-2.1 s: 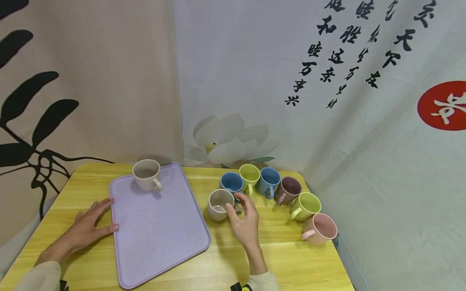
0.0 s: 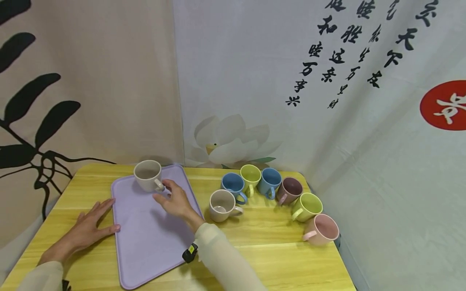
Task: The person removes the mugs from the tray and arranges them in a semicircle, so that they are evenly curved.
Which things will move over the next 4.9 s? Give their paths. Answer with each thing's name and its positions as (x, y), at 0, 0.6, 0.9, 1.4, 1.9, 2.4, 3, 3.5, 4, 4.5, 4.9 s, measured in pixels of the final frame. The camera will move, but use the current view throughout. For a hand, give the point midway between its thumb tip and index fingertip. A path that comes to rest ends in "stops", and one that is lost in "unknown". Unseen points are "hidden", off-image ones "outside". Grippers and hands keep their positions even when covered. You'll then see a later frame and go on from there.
beige mug: (149, 176) (151, 180) (154, 186) (158, 199) (167, 212) (179, 228) (204, 233) (221, 235) (229, 235) stops
right hand: (154, 188) (155, 191) (159, 193) (166, 204) (177, 216) (193, 229) (218, 233) (233, 235) (241, 235) stops

